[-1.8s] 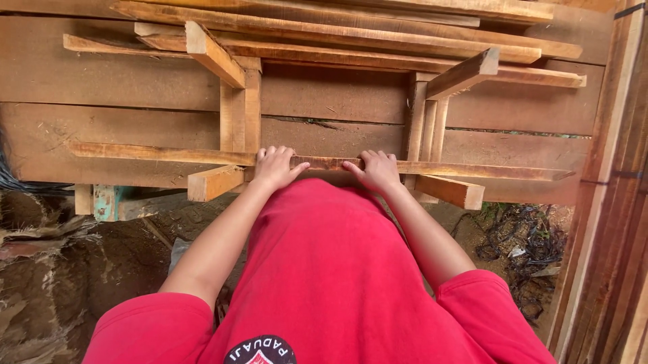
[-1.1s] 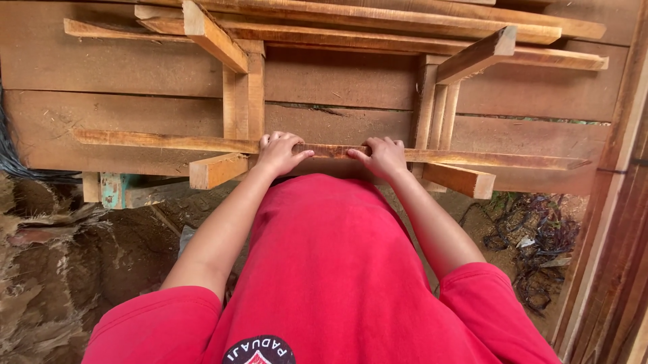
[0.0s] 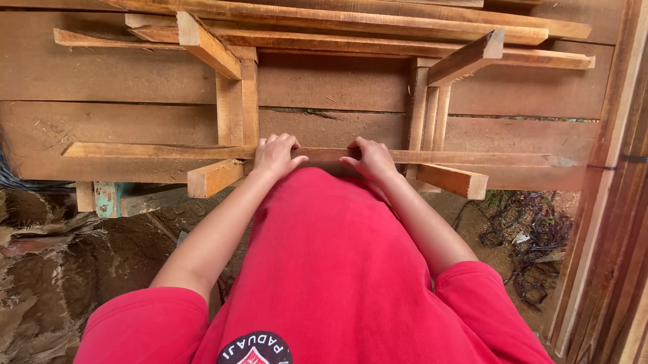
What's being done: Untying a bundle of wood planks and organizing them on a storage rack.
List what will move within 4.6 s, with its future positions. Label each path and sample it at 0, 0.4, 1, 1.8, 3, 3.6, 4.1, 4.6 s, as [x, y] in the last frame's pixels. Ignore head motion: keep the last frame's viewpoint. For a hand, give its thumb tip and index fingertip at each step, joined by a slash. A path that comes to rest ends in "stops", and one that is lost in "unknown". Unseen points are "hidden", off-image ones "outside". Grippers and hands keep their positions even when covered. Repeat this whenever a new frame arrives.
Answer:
reddish wooden plank with a dark jagged end: [360, 45] [360, 45] [358, 57] outside [337, 101] [335, 116] [334, 138] [333, 146]
left hand: [302, 159]/[296, 149] [309, 153]/[297, 149] [297, 71]/[295, 48] outside [309, 117]/[312, 102] [317, 158]/[315, 104] [314, 158]/[311, 129] [314, 158]/[309, 141]
right hand: [345, 163]/[352, 150] [341, 157]/[350, 152] [376, 70]/[378, 52] outside [349, 116]/[348, 99] [331, 119]/[342, 117] [328, 140]/[340, 136] [328, 148]/[342, 146]

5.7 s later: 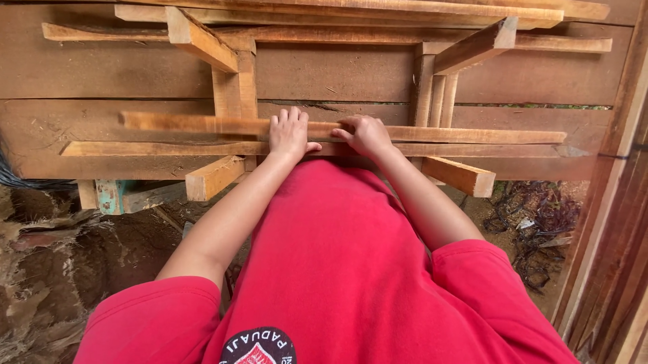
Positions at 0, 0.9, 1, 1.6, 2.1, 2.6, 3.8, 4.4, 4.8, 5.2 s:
left hand: [315, 147]/[303, 121] [314, 152]/[302, 124] [315, 152]/[303, 117] [314, 150]/[305, 126] [314, 152]/[305, 127] [312, 152]/[302, 130] [313, 150]/[309, 122] [313, 151]/[307, 125] [314, 153]/[306, 134] [311, 153]/[304, 131]

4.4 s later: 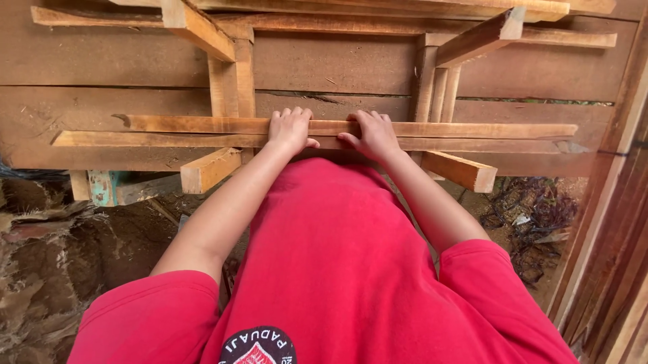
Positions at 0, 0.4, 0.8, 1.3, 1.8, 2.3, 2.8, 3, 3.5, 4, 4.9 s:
wooden plank with a notched end: outside outside outside outside outside outside outside outside outside [339, 65] [326, 107]
left hand: [314, 144]/[309, 117] [315, 146]/[307, 126] [313, 146]/[305, 123] [315, 145]/[308, 121] [316, 143]/[307, 120] [318, 140]/[303, 127] [278, 16]/outside [249, 2]/[246, 0] outside/[259, 17] [288, 81]/[287, 64] [312, 141]/[299, 94]
right hand: [343, 134]/[350, 118] [341, 136]/[349, 126] [344, 136]/[353, 124] [343, 133]/[353, 121] [342, 133]/[354, 123] [344, 91]/[355, 96] [371, 13]/[380, 2] [371, 6]/outside [397, 3]/[416, 26] [365, 80]/[371, 57] [341, 108]/[352, 103]

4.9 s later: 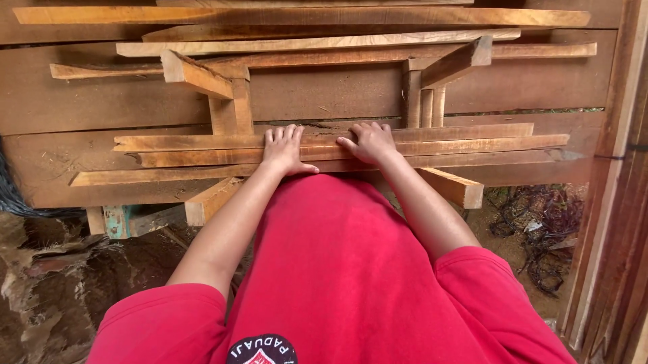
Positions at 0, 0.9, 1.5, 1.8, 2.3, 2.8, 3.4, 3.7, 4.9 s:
wooden plank with a notched end: [326, 140] [322, 146] [319, 144] [320, 146] [321, 147] [323, 120] stops
long yellow-orange wooden plank: [302, 16] [302, 16] [302, 16] [302, 16] [302, 16] [302, 16] [307, 18] outside [312, 95]
left hand: [315, 171]/[301, 128] [323, 177]/[304, 132] [320, 155]/[305, 140] [322, 156]/[308, 140] [320, 158]/[305, 141] [323, 146]/[303, 139] [269, 40]/[266, 21] [257, 6]/outside [307, 115]/[295, 89]
right hand: [341, 138]/[351, 132] [328, 150]/[342, 141] [329, 152]/[343, 138] [332, 149]/[348, 139] [329, 150]/[346, 145] [350, 86]/[355, 85] [363, 36]/[371, 14] [397, 6]/outside [343, 99]/[352, 84]

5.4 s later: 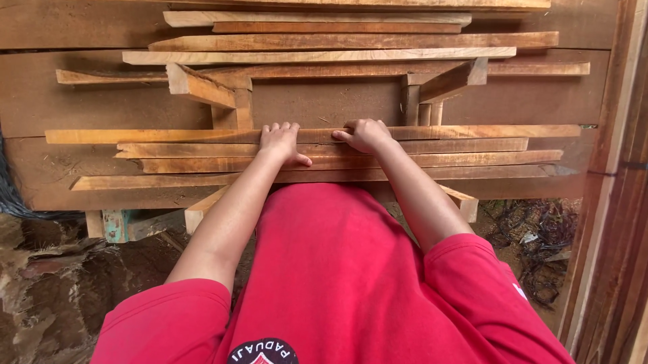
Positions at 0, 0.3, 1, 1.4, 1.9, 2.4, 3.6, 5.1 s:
long yellow-orange wooden plank: [314, 134] [314, 132] [316, 149] [319, 161] [322, 173] [322, 171] [314, 179] [310, 174]
left hand: [310, 165]/[296, 128] [309, 162]/[297, 126] [307, 164]/[295, 133] [311, 177]/[303, 154] [304, 182]/[304, 166] [299, 178]/[303, 164] [311, 188]/[310, 169] [313, 158]/[300, 138]
right hand: [336, 134]/[345, 132] [337, 134]/[347, 126] [342, 159]/[349, 137] [337, 172]/[343, 155] [347, 182]/[344, 165] [350, 183]/[347, 164] [342, 189]/[347, 171] [342, 154]/[356, 140]

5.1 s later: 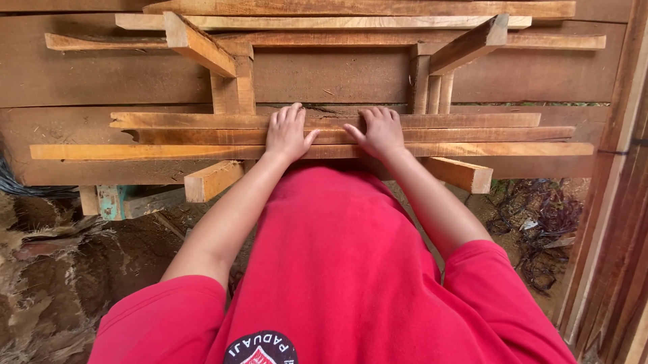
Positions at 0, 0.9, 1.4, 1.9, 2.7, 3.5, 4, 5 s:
long golden wooden plank with saw marks: hidden outside outside outside [308, 74] [316, 76] [320, 98] [318, 114]
left hand: [316, 132]/[302, 111] [309, 102]/[302, 109] [301, 18]/outside outside [286, 98]/[276, 71] [315, 84]/[300, 78] [313, 115]/[299, 94] [331, 96]/[319, 105]
right hand: [346, 127]/[361, 113] [352, 87]/[357, 87] [361, 5]/outside outside [383, 95]/[392, 71] [338, 71]/[352, 74] [340, 96]/[357, 95] [350, 126]/[358, 107]

